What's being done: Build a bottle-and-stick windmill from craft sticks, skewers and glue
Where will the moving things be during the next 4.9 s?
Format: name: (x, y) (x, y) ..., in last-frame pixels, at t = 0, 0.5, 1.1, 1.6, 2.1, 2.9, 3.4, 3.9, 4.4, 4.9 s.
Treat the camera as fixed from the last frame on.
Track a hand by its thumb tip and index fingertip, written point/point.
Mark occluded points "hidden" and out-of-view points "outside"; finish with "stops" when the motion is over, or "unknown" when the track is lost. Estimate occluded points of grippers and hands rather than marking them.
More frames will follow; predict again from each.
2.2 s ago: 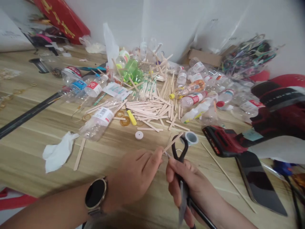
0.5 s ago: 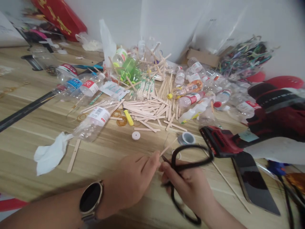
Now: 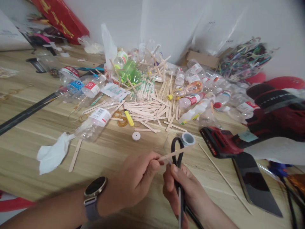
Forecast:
black scissors: (180, 183) (183, 174) (186, 171) (174, 178) (171, 180) (177, 186) (171, 180) (184, 181) (182, 193) (197, 181)
wooden craft stick: (166, 156) (163, 149) (162, 151) (161, 151) (161, 153) (160, 154) (159, 150) (164, 157) (166, 158) (164, 153)
left hand: (158, 160)/(162, 166) (156, 154)/(158, 164) (157, 157)/(158, 161) (154, 163)/(159, 155) (153, 162)/(158, 162) (152, 164)/(158, 158) (153, 162)/(157, 161) (156, 167)/(162, 161) (162, 163)/(167, 164) (157, 157)/(156, 170)
right hand: (168, 162)/(164, 189) (163, 163)/(163, 177) (166, 162)/(164, 170) (159, 159)/(156, 181) (166, 162)/(167, 173) (160, 158)/(155, 184) (159, 157)/(157, 181) (166, 168)/(165, 175) (175, 171)/(167, 162) (171, 166)/(169, 171)

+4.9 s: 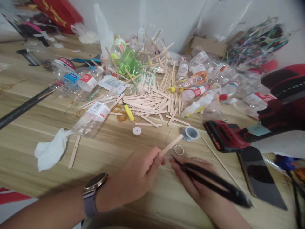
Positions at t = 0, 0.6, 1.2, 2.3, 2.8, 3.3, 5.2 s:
black scissors: (203, 178) (191, 167) (190, 167) (190, 169) (188, 170) (201, 165) (175, 177)
wooden craft stick: (167, 149) (168, 151) (170, 153) (171, 153) (169, 157) (171, 152) hidden
left hand: (159, 154)/(158, 167) (162, 157)/(159, 172) (164, 160)/(161, 174) (160, 158)/(157, 171) (161, 160)/(159, 171) (161, 155)/(158, 169) unknown
right hand: (175, 162)/(172, 168) (170, 160)/(172, 175) (173, 160)/(174, 175) (174, 158)/(173, 173) (173, 159)/(172, 175) (182, 153)/(177, 173) unknown

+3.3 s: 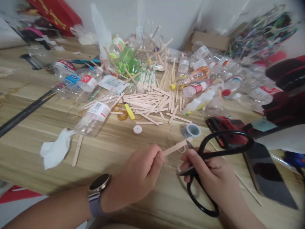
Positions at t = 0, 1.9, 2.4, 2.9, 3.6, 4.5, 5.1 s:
black scissors: (203, 162) (181, 174) stops
wooden craft stick: (172, 149) hidden hidden (181, 152) (173, 149) (180, 151) (177, 153)
thin bamboo skewer: hidden hidden hidden (156, 26) (131, 183) (151, 187) (153, 187)

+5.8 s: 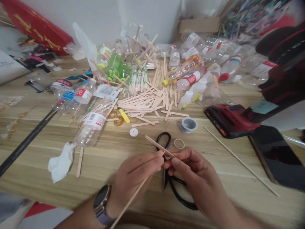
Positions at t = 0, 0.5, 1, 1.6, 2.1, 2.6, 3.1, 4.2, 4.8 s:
wooden craft stick: (166, 151) (181, 142) (161, 168) (160, 172) (158, 174) (158, 176) (156, 175) (161, 176) (159, 180)
thin bamboo skewer: (138, 190) (141, 187) (121, 211) (115, 199) (116, 192) (116, 192) (115, 192) (116, 199) (116, 197)
left hand: (156, 169)/(169, 161) (136, 178)/(148, 173) (165, 172)/(161, 184) (160, 168)/(157, 185) (161, 169)/(156, 191) (161, 170)/(155, 191) (160, 169)/(155, 190) (163, 171)/(158, 187) (164, 174)/(157, 191)
right hand: (171, 158)/(174, 162) (188, 152)/(193, 156) (166, 175)/(161, 167) (161, 175)/(156, 162) (158, 180)/(154, 165) (156, 182)/(153, 171) (154, 181)/(151, 170) (157, 177)/(160, 174) (157, 183)/(160, 177)

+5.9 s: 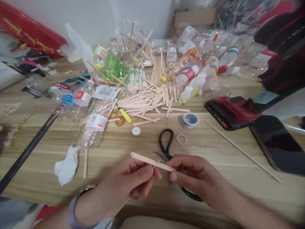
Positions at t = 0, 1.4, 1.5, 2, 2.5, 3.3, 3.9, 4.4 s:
black scissors: (169, 158) (169, 158) (169, 158) (169, 158) (170, 168) (170, 167) (171, 172) (179, 150)
wooden craft stick: (158, 164) (171, 182) (171, 181) (138, 141) (138, 140) stops
thin bamboo skewer: (125, 204) (131, 202) (130, 202) (97, 167) (94, 163) stops
left hand: (159, 165)/(157, 180) (174, 175)/(167, 197) (172, 175)/(165, 195) (133, 143)/(136, 149) (133, 142)/(135, 143) (128, 114)/(130, 116) (129, 104)/(129, 107) (143, 138)/(142, 142)
right hand: (165, 174)/(163, 177) (173, 192)/(162, 167) (171, 192)/(157, 166) (177, 167)/(176, 161) (179, 171)/(179, 169) (184, 174)/(181, 174) (186, 176)/(179, 174) (185, 154)/(178, 139)

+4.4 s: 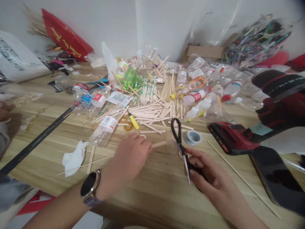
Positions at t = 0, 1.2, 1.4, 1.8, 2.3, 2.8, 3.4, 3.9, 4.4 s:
black scissors: (186, 158) (185, 149) (184, 149) (183, 146) (183, 158) (171, 168) (164, 166) (160, 168) (154, 169)
wooden craft stick: (156, 145) (166, 180) (168, 184) (168, 179) (167, 171) (162, 172) (159, 172) (157, 172) (161, 171)
left hand: (149, 145)/(147, 149) (150, 182)/(156, 187) (151, 183)/(153, 191) (150, 180)/(157, 185) (155, 190)/(161, 183) (157, 200)/(162, 186) (160, 208)/(164, 193) outside (161, 202)/(165, 192)
right hand: (187, 166)/(181, 152) (188, 155)/(184, 164) (186, 156)/(184, 165) (190, 157)/(184, 169) (180, 164)/(186, 173) (175, 173)/(180, 172) (181, 171)/(178, 171) unknown

